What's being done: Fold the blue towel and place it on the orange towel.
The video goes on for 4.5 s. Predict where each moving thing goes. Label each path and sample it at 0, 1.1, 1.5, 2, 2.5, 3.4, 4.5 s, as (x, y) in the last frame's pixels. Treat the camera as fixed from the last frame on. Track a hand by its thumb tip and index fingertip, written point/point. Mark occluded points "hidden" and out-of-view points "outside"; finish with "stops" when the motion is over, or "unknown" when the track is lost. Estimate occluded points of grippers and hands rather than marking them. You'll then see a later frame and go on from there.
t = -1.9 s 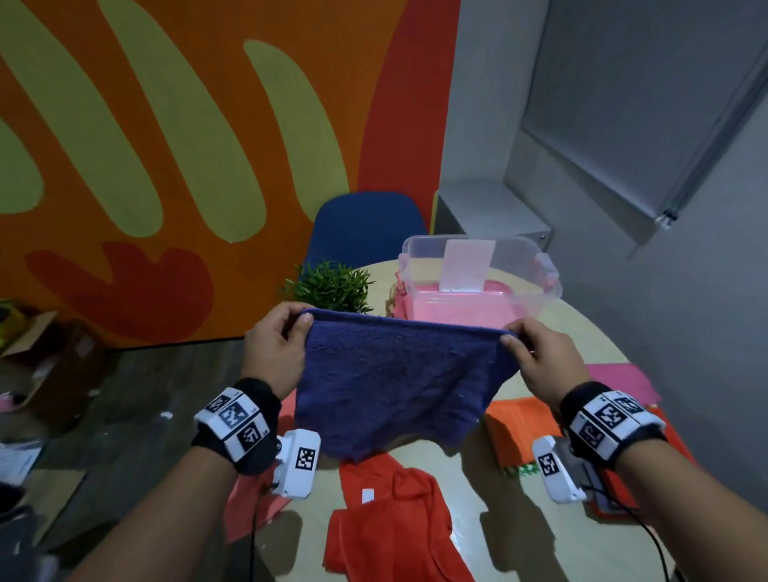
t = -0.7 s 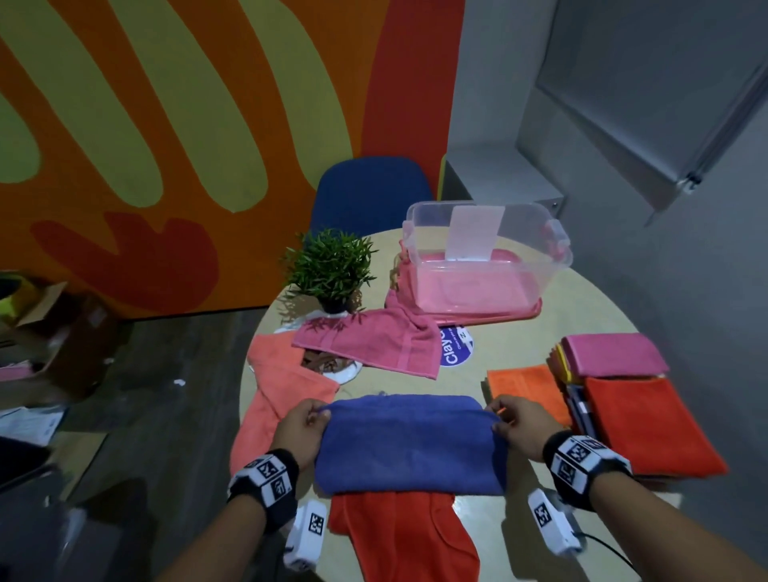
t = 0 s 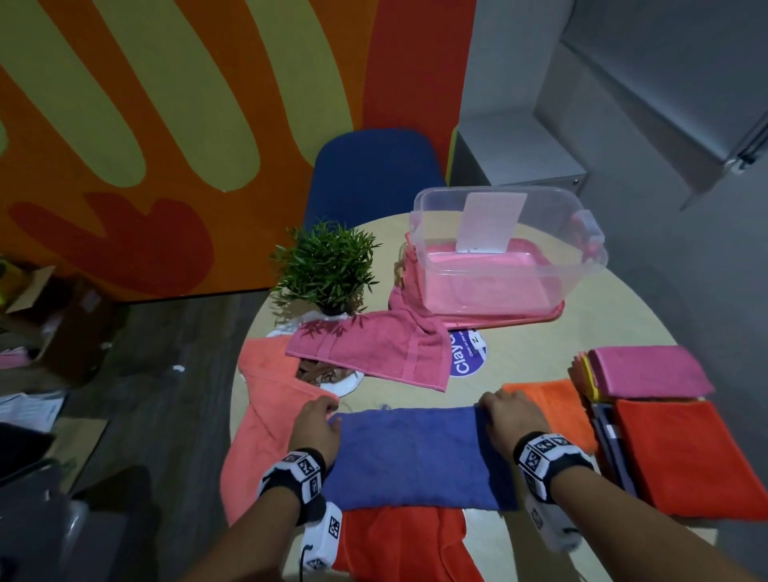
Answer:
blue towel: (416, 458) (422, 397) (478, 344) (484, 503) (480, 483) (465, 464) (468, 485)
left hand: (335, 417)/(337, 406) (422, 358)/(411, 349) (416, 352)/(425, 341) (445, 545)/(437, 529) (436, 496)/(446, 444) (434, 462)/(417, 431) (418, 492)/(446, 471)
right hand: (492, 417)/(481, 404) (476, 387)/(481, 381) (530, 352)/(534, 340) (531, 535)/(529, 518) (529, 493)/(516, 446) (505, 493)/(508, 466) (529, 521)/(502, 514)

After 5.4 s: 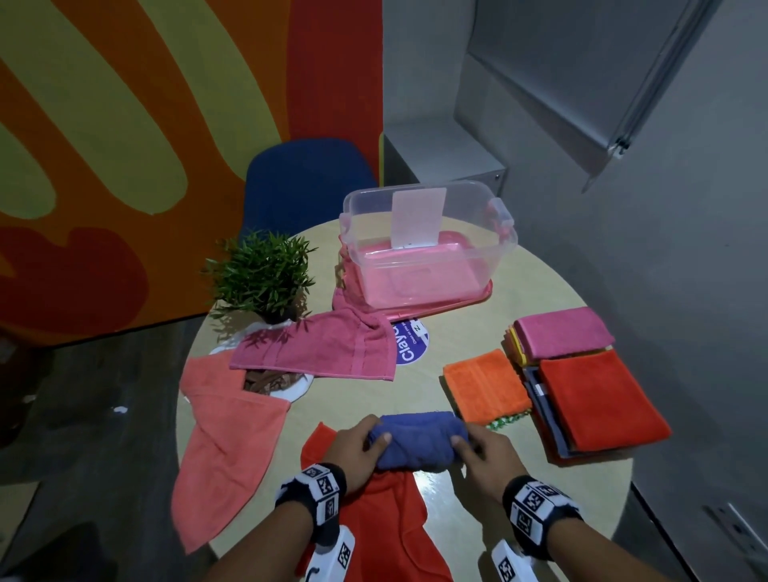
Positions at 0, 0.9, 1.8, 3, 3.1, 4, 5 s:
blue towel: (418, 440) (418, 451) (414, 454) (527, 329) (539, 324) (564, 326) (553, 340)
left hand: (389, 433)/(382, 438) (382, 438)/(387, 428) (376, 452)/(383, 432) (521, 317)/(497, 314) (528, 312)/(507, 309) (536, 330)/(539, 299) (536, 348)/(531, 316)
right hand: (454, 437)/(451, 435) (463, 451)/(457, 441) (442, 462)/(441, 433) (566, 326)/(562, 326) (579, 325)/(570, 321) (600, 316)/(599, 293) (582, 338)/(565, 309)

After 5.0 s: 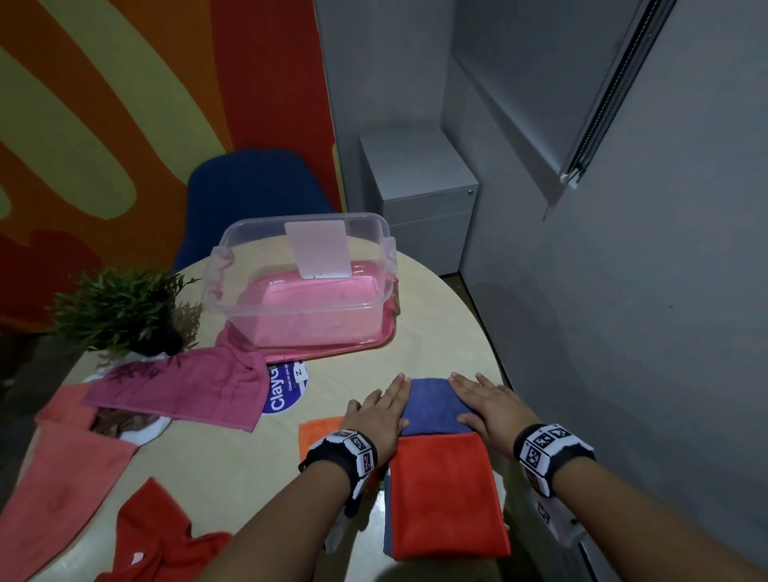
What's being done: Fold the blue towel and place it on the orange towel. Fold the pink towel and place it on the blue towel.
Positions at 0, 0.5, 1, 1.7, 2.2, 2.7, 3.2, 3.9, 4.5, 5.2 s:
blue towel: (433, 407) (434, 409) (413, 418) (373, 431) stops
pink towel with woven stripe: (192, 385) (192, 385) (192, 385) (192, 385) (176, 393) (177, 413) (147, 408) (161, 394) (157, 397) (171, 491)
left hand: (403, 417)/(408, 378) (405, 416)/(409, 376) (400, 411)/(403, 366) (177, 466)/(185, 449) (153, 489)/(169, 446) (174, 493)/(186, 472) (170, 432)/(172, 442) (65, 353)/(67, 340) (7, 400)/(15, 400) (44, 483)/(47, 473)
right hand: (458, 411)/(450, 373) (457, 413)/(451, 375) (445, 408)/(440, 362) (244, 444)/(249, 432) (213, 491)/(215, 462) (207, 481)/(191, 482) (216, 469)/(217, 413) (211, 370)/(217, 372) (230, 394)/(219, 391) (252, 460)/(246, 461)

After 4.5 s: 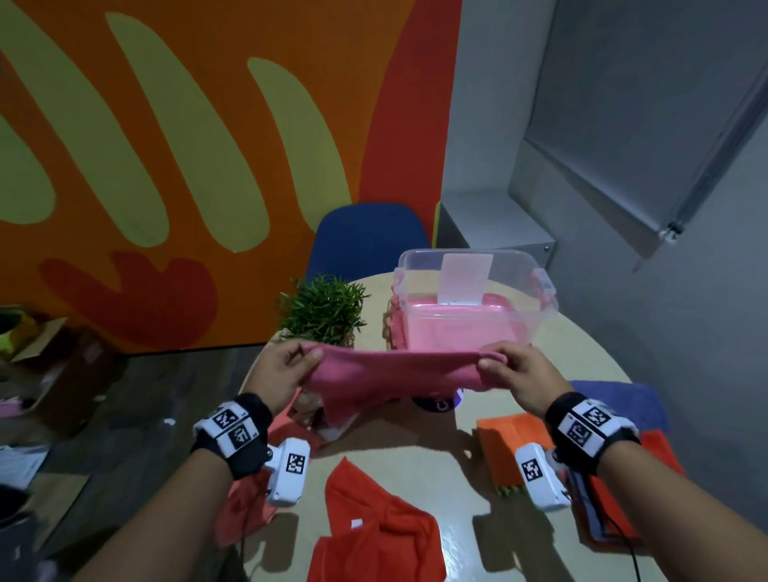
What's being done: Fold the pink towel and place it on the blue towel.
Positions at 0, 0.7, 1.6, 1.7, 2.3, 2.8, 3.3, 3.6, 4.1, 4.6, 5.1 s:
pink towel with woven stripe: (396, 372) (404, 455) (403, 443) (399, 453) (403, 475) (402, 483) (402, 485) (403, 485) (403, 485) (397, 469) (419, 411)
left hand: (318, 354)/(325, 355) (319, 431)/(324, 423) (303, 323)/(303, 317) (317, 338)/(321, 332) (317, 484)/(326, 474) (313, 530)/(321, 523) (334, 520)/(326, 525) (338, 518)/(328, 515) (339, 453)/(340, 433) (380, 424)/(388, 420) (378, 387)/(384, 383)
right hand: (481, 365)/(476, 360) (486, 427)/(482, 427) (507, 326)/(507, 325) (496, 341)/(497, 338) (484, 479)/(478, 473) (496, 531)/(484, 527) (481, 527)/(480, 534) (477, 523)/(479, 529) (478, 526)/(478, 534) (427, 459)/(428, 430) (435, 358)/(435, 356)

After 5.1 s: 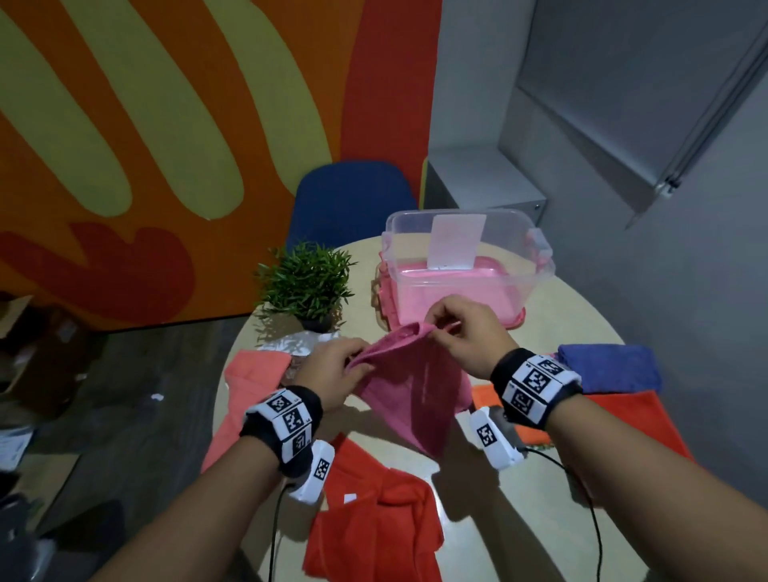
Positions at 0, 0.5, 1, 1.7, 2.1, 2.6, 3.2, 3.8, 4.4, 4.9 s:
pink towel with woven stripe: (414, 384) (418, 384) (419, 447) (417, 423) (416, 425) (415, 427) (415, 423) (413, 420) (413, 437) (471, 380)
left hand: (370, 361)/(376, 357) (379, 408)/(382, 402) (374, 458)/(385, 428) (375, 406)/(383, 399) (371, 477)/(385, 457) (374, 435)/(376, 435) (378, 410)/(380, 412) (394, 417)/(400, 413) (383, 443)/(385, 424) (423, 389)/(420, 374)
right hand: (430, 330)/(430, 327) (464, 396)/(464, 386) (465, 455)/(460, 446) (456, 405)/(452, 405) (460, 476)/(443, 465) (455, 442)/(454, 434) (456, 430)/(451, 414) (431, 448)/(422, 438) (434, 455)/(438, 432) (487, 400)/(488, 383)

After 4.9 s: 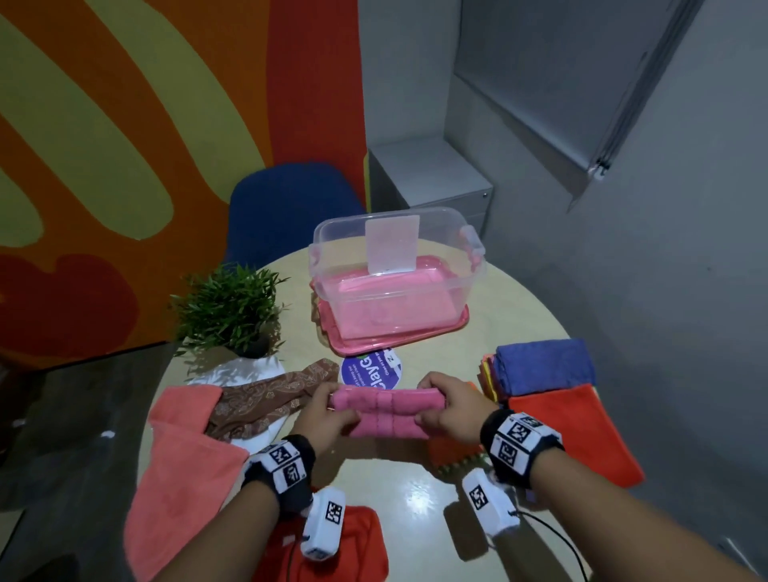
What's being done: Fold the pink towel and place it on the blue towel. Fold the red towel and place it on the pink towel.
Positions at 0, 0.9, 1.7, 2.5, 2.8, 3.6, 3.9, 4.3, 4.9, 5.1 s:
pink towel with woven stripe: (386, 412) (556, 357) (547, 362) (543, 364) (544, 362) (551, 362) stops
red towel with white tag: (348, 548) (348, 548) (348, 548) (348, 548) (348, 548) (348, 548) (348, 548) (336, 540) (341, 520) (330, 465)
left hand: (357, 414)/(354, 397) (521, 356)/(507, 336) (521, 365)/(511, 338) (516, 372)/(506, 342) (517, 365)/(506, 339) (503, 364)/(496, 337) (435, 388)/(435, 384) (301, 498)/(301, 506) (269, 483)/(271, 482) (233, 444)/(234, 441)
right hand: (420, 419)/(421, 401) (588, 352)/(601, 334) (581, 361)/(556, 344) (572, 365)/(553, 347) (568, 361)/(555, 339) (567, 360)/(558, 366) (493, 380)/(485, 382) (386, 476)/(381, 474) (366, 476)/(367, 475) (385, 408)/(380, 404)

